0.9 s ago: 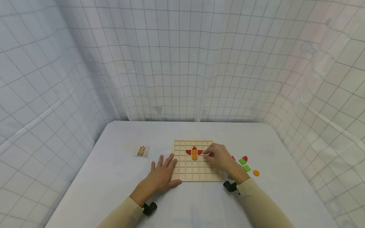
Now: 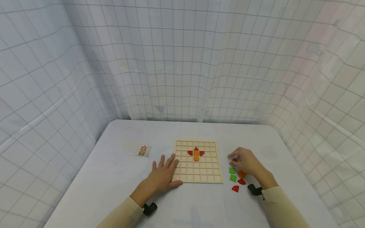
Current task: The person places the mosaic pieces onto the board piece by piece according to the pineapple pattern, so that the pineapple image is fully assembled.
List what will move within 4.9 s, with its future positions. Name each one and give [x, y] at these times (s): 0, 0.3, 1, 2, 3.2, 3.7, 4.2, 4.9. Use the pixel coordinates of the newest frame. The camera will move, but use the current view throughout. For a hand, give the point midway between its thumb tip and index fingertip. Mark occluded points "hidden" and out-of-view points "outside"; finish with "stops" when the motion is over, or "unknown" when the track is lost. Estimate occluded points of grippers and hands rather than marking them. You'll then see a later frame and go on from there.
red quarter-circle piece: [234, 161] [233, 161] [231, 160] [210, 158] [202, 159] stops
right hand: [223, 161] [225, 163] [223, 162] [202, 159] [196, 159] [196, 158] [212, 155] [238, 160]

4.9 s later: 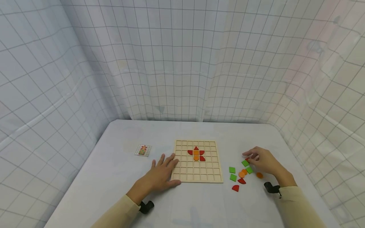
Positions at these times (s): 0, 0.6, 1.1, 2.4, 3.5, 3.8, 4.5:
red quarter-circle piece: [249, 160] [249, 161] [250, 160] [214, 153] [190, 157] stops
right hand: [239, 159] [242, 162] [243, 161] [207, 153] [185, 155] stops

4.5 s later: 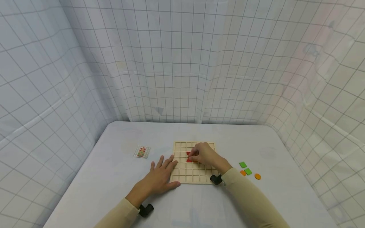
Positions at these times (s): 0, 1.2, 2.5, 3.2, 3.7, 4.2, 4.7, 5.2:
green square piece: [231, 171] [231, 171] [231, 171] [220, 164] [207, 164] [198, 167] [195, 166] [194, 165]
right hand: [183, 159] [216, 158] [224, 171] [215, 165] [200, 165] [192, 168] [189, 168] [188, 167]

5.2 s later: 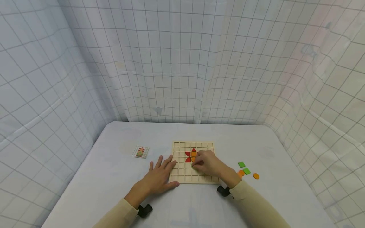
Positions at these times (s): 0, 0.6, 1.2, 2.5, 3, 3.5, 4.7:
orange round piece: [240, 175] [240, 175] [240, 175] [236, 176] [231, 170] [220, 166] [201, 165]
right hand: [187, 167] [208, 162] [231, 165] [230, 177] [226, 171] [215, 167] [195, 167]

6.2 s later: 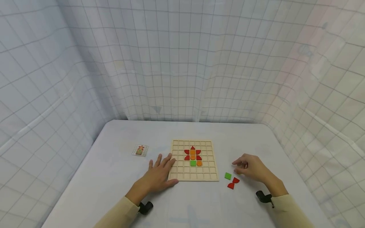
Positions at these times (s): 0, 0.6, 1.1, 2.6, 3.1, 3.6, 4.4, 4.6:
orange round piece: hidden [239, 171] [238, 171] [205, 162] [195, 164] [189, 164] stops
right hand: [227, 168] [232, 172] [232, 172] [198, 163] [188, 164] [183, 165] stops

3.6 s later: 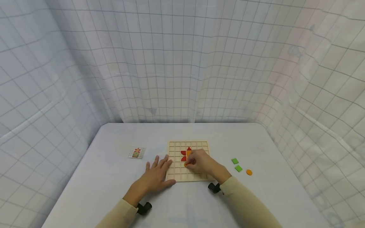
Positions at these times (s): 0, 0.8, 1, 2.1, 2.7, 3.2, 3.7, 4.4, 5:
orange round piece: [249, 172] [249, 172] [249, 172] hidden hidden [249, 172] [249, 172] [238, 166] [219, 165]
right hand: [180, 166] [178, 165] [178, 165] [216, 164] [236, 169] [242, 173] [242, 173] [232, 168] [212, 166]

